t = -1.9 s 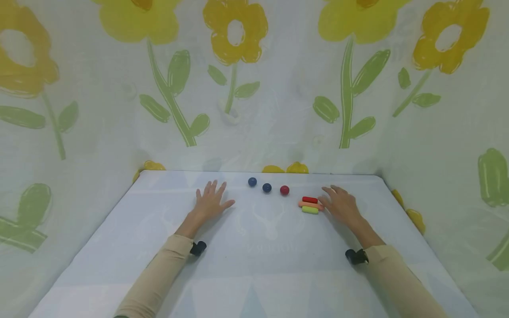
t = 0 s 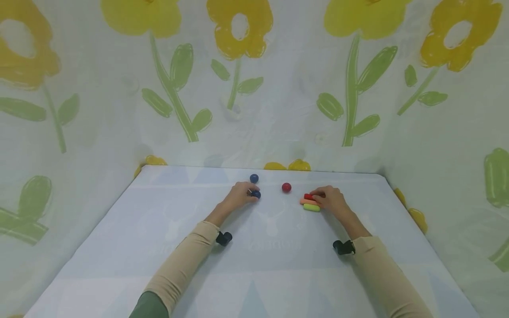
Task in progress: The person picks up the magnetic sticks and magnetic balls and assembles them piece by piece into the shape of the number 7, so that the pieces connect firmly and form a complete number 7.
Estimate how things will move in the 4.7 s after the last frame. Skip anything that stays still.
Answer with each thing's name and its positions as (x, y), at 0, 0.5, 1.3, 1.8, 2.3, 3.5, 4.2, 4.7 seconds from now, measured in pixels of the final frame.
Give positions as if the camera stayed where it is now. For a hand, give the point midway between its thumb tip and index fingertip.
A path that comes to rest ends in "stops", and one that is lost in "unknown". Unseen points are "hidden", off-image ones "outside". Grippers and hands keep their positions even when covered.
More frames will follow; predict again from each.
dark blue magnetic ball: (256, 194) (257, 197) (260, 204) stops
short red magnetic stick: (310, 197) (311, 197) (311, 197) (310, 197) (311, 197) (300, 195) (288, 203) (281, 206)
left hand: (257, 196) (257, 198) (260, 206) stops
right hand: (312, 196) (312, 197) (311, 196) (311, 197) (312, 196) (299, 197) (287, 205) (280, 208)

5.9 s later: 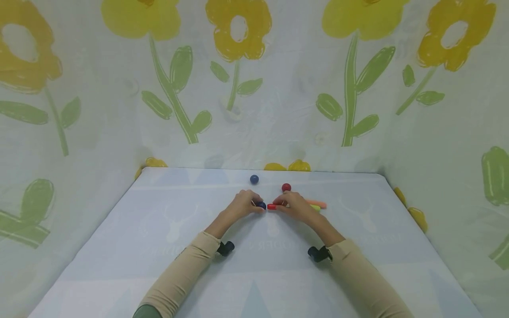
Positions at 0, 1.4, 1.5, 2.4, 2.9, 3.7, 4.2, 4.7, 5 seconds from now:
right hand: (273, 208) (283, 208) (284, 208) (289, 197) (286, 191) stops

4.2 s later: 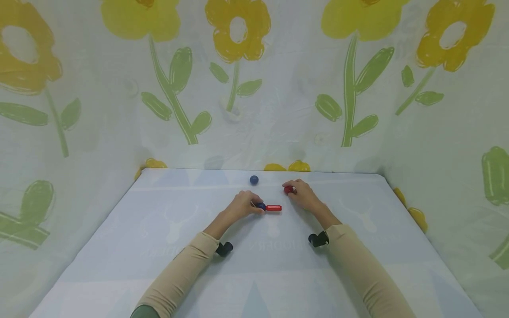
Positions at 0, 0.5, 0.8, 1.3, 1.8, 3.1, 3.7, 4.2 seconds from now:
red magnetic ball: (289, 190) (289, 189) (290, 189) (289, 189) (289, 191) (291, 203) (291, 205) (289, 207)
right hand: (284, 191) (285, 190) (285, 190) (286, 190) (285, 193) (287, 204) stops

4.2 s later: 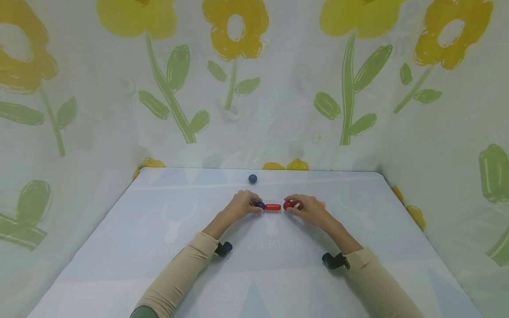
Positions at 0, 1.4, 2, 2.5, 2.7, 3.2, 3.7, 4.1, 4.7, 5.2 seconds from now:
long orange magnetic stick: (322, 203) (322, 203) (322, 203) (322, 203) (322, 203) (322, 203) (322, 203) (322, 203) (322, 203) (306, 202)
right hand: (285, 207) (284, 209) (283, 210) (282, 210) (283, 210) (285, 210) (295, 211) (302, 207) (306, 201) (306, 202)

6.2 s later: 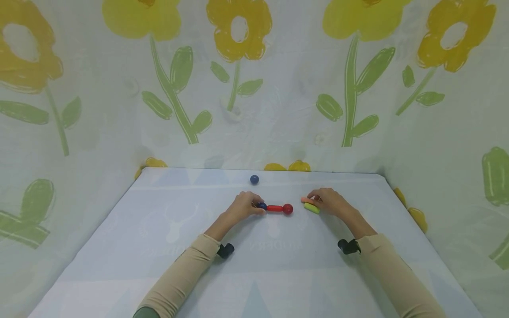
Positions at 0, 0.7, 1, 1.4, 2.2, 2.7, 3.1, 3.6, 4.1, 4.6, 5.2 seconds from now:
long orange magnetic stick: (311, 201) (312, 201) (313, 200) (314, 199) (312, 202) (310, 204) (308, 206) (307, 212) (307, 214) (308, 217) (306, 221)
right hand: (309, 202) (309, 201) (310, 200) (310, 199) (305, 201) (304, 203) (302, 204) (300, 208) (299, 207) (297, 210) (295, 213)

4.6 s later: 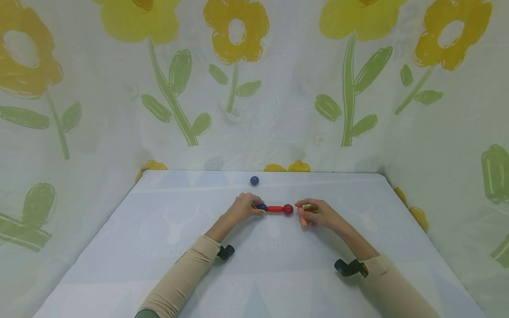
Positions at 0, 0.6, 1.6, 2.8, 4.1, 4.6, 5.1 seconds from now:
long orange magnetic stick: (302, 216) (300, 220) (292, 226) (288, 230) (287, 230) (286, 226) (284, 223)
right hand: (297, 210) (295, 214) (288, 222) (284, 227) (283, 225) (282, 223) (280, 218)

